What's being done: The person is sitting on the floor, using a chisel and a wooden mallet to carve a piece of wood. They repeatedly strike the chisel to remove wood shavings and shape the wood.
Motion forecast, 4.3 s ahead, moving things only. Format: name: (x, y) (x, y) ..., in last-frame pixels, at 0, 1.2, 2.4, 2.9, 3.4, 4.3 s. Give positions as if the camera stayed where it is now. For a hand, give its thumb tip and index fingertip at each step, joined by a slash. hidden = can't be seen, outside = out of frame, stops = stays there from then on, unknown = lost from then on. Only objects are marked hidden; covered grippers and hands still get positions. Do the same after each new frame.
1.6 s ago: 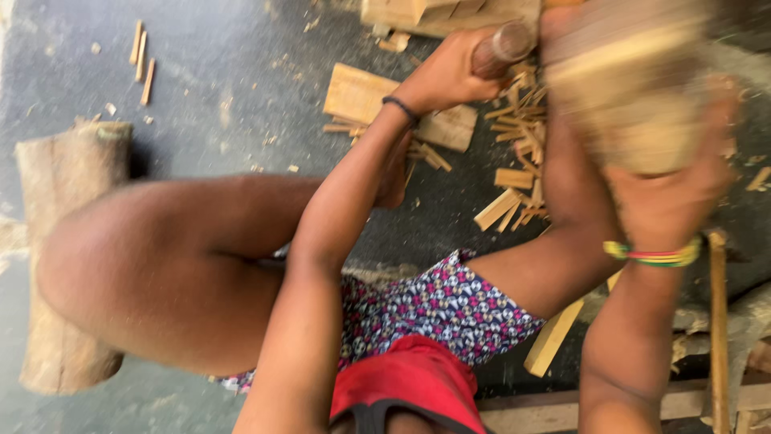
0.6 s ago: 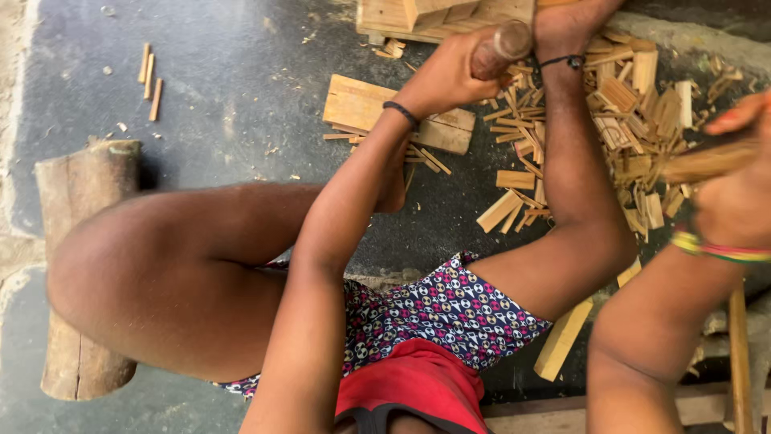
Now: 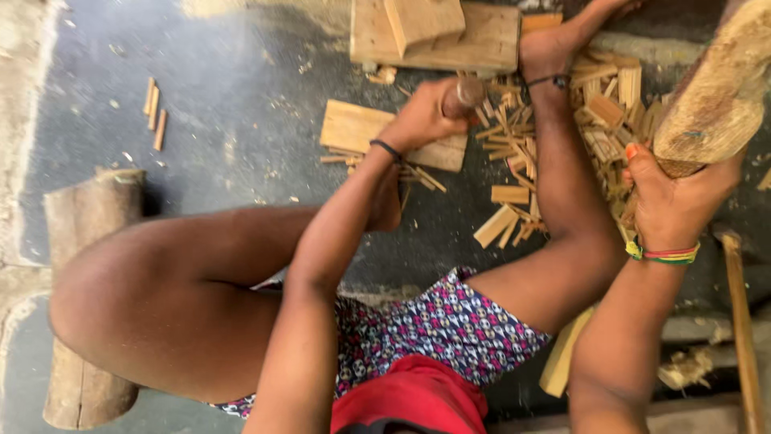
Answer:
wooden-handled chisel: (461, 98) (464, 80) (488, 101) (468, 67) (479, 64) (464, 80)
rough wooden mallet: (716, 102) (662, 131) (680, 164) (678, 200) (689, 178) (708, 139)
left hand: (474, 127)/(478, 91) (477, 108)/(475, 84) (485, 128)/(497, 100) (482, 96)/(482, 68) (490, 96)/(487, 66) (478, 106)/(474, 77)
right hand: (632, 153)/(698, 119) (601, 174)/(644, 154) (623, 168)/(680, 152) (710, 180)/(734, 173) unknown

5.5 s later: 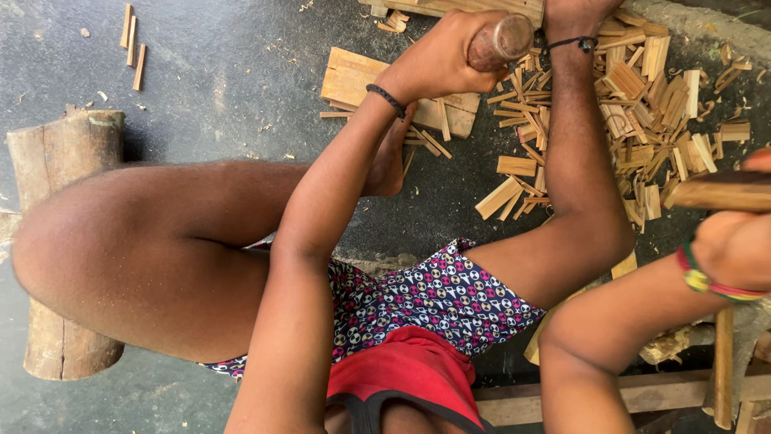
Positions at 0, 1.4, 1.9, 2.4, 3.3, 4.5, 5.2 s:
wooden-handled chisel: (498, 45) (407, 4) (362, 8) (402, 29) (388, 11) (448, 60) (468, 95)
rough wooden mallet: (732, 192) (519, 80) stops
thin pale wood stick: (443, 119) (443, 119) (445, 60) (425, 135) (464, 129) hidden hidden
thin pale wood stick: hidden (464, 39) (464, 39) (464, 39) (476, 68) (437, 107) hidden
left hand: (501, 78)/(516, 33) (450, 24)/(432, 12) (413, 0)/outside (436, 28)/(419, 10) (431, 17)/outside (481, 64)/(465, 39) (486, 100)/(481, 67)
right hand: (767, 177)/(758, 171) (508, 114)/(529, 106) (427, 92)/(439, 79) (413, 167)/(421, 164) (465, 69)/(474, 83) (418, 108)/(428, 93) (400, 93)/(407, 87)

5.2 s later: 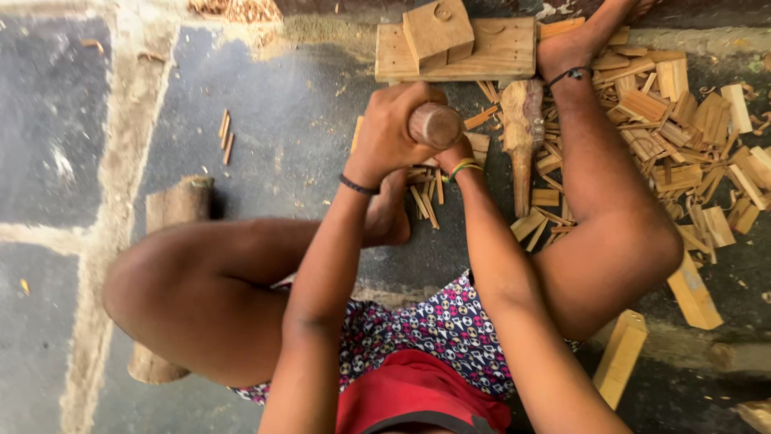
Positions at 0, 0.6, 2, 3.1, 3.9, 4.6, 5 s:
wooden-handled chisel: (432, 127) (422, 94) (434, 93) (458, 75) hidden hidden (448, 89)
rough wooden mallet: (522, 124) (522, 124) (522, 124) (526, 112) (473, 99) (457, 124) (638, 114)
left hand: (451, 129)/(437, 103) (439, 105)/(425, 81) (455, 104)/(438, 76) (471, 100)/(467, 76) (473, 113)/(475, 82) (468, 127)/(471, 105) (464, 111)/(458, 88)
right hand: (430, 142)/(437, 136) (423, 141)/(433, 142) (474, 116)/(478, 110) (521, 153)/(536, 149) (545, 159)/(575, 130) (528, 173)/(554, 132) (594, 166)/(625, 149)

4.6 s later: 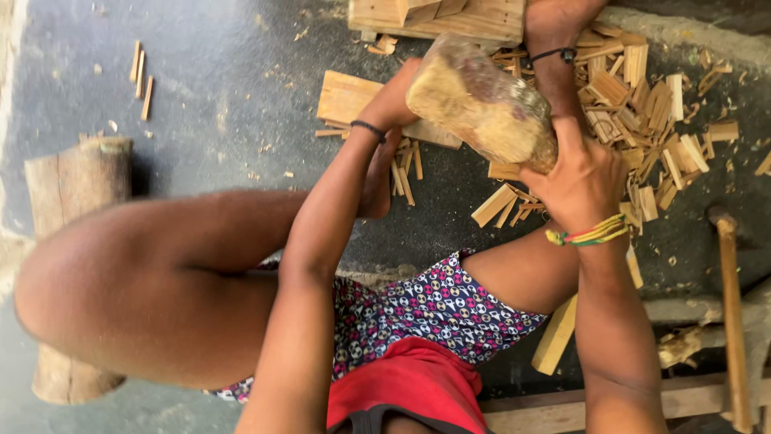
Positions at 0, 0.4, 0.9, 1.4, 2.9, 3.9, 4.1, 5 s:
wooden-handled chisel: hidden (442, 57) (448, 84) (443, 96) (424, 91) (363, 49) (357, 29) (403, 71)
rough wooden mallet: (484, 106) (668, 109) (682, 118) (534, 101) (489, 107) (489, 109) (482, 82) (482, 98)
left hand: (450, 100)/(454, 76) (458, 85)/(453, 57) (457, 108)/(455, 85) (446, 120)/(450, 92) (436, 121)/(443, 95) (393, 49)/(382, 47) (399, 31)/(382, 29) (453, 78)/(435, 72)
right hand: (525, 156)/(556, 116) (586, 151)/(615, 135) (580, 168)/(617, 160) (517, 166)/(554, 146) (506, 169)/(543, 142) (482, 157)/(507, 140) (473, 114)/(500, 92) (414, 138)/(425, 133)

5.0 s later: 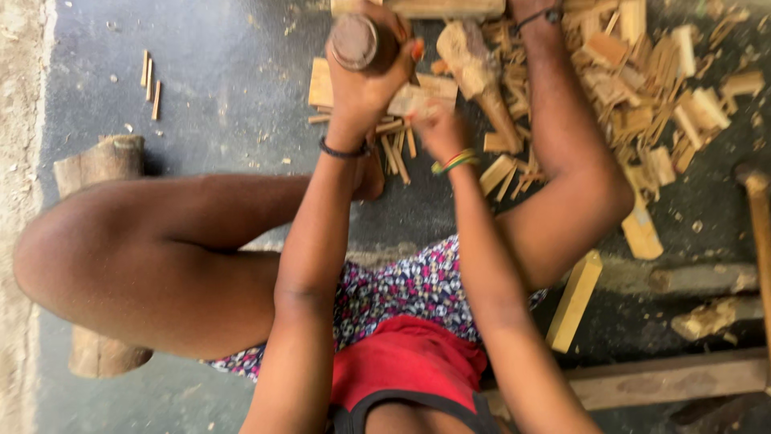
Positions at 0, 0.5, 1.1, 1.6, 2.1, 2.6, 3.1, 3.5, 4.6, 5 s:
wooden-handled chisel: (363, 45) (342, 35) (234, 24) (246, 24) (256, 16) (287, 13) (343, 17) (343, 13) (346, 18) (341, 9)
bunch of thin wood sticks: (396, 147) (396, 147) (333, 140) (345, 158) (380, 171) (365, 181) (369, 192) stops
left hand: (417, 46)/(396, 42) (391, 31)/(368, 26) (271, 1)/(251, 2) (279, 2)/(261, 5) (291, 0)/(278, 3) outside/(306, 3) (381, 7)/(362, 5) (384, 7)/(366, 1) (386, 11)/(368, 7) (383, 0)/(367, 1)
right hand: (411, 120)/(424, 115) (405, 136)/(420, 121) (355, 155)/(365, 123) (322, 153)/(330, 127) (333, 183)/(336, 155) (365, 198)/(380, 170) (478, 193)/(472, 173) (492, 214)/(494, 184) (513, 121)/(506, 98) (499, 149)/(495, 122)

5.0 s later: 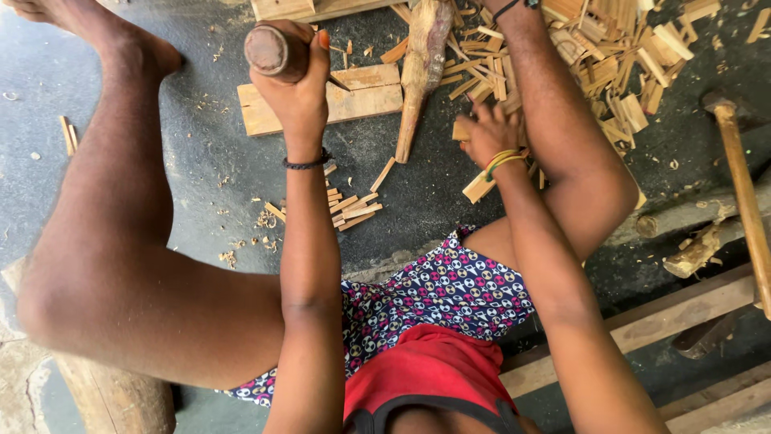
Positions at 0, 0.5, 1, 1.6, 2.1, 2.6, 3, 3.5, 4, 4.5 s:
wooden-handled chisel: (281, 55) (291, 68) (326, 157) (269, 171) (203, 150) (241, 142) (295, 122) (306, 81) (376, 25) (406, 17)
small rectangular wood block: (463, 130) (476, 169) (520, 164) (390, 89) (343, 86) (343, 83) (343, 80) hidden hidden hidden
left hand: (325, 36)/(308, 40) (347, 45)/(325, 55) (380, 137)/(351, 134) (330, 136)/(296, 138) (257, 107)/(224, 113) (294, 105)/(269, 113) (335, 106)/(311, 104) (355, 63)/(330, 62) (402, 36)/(379, 15) (415, 49)/(410, 17)
right hand: (471, 141)/(463, 114) (470, 158)/(468, 142) (507, 140)/(507, 123) (391, 87)/(387, 69) (350, 88)/(347, 78) (353, 88)/(352, 73) (348, 87)/(340, 76) (371, 82)/(372, 64) (433, 80)/(456, 81) (433, 100)/(456, 81)

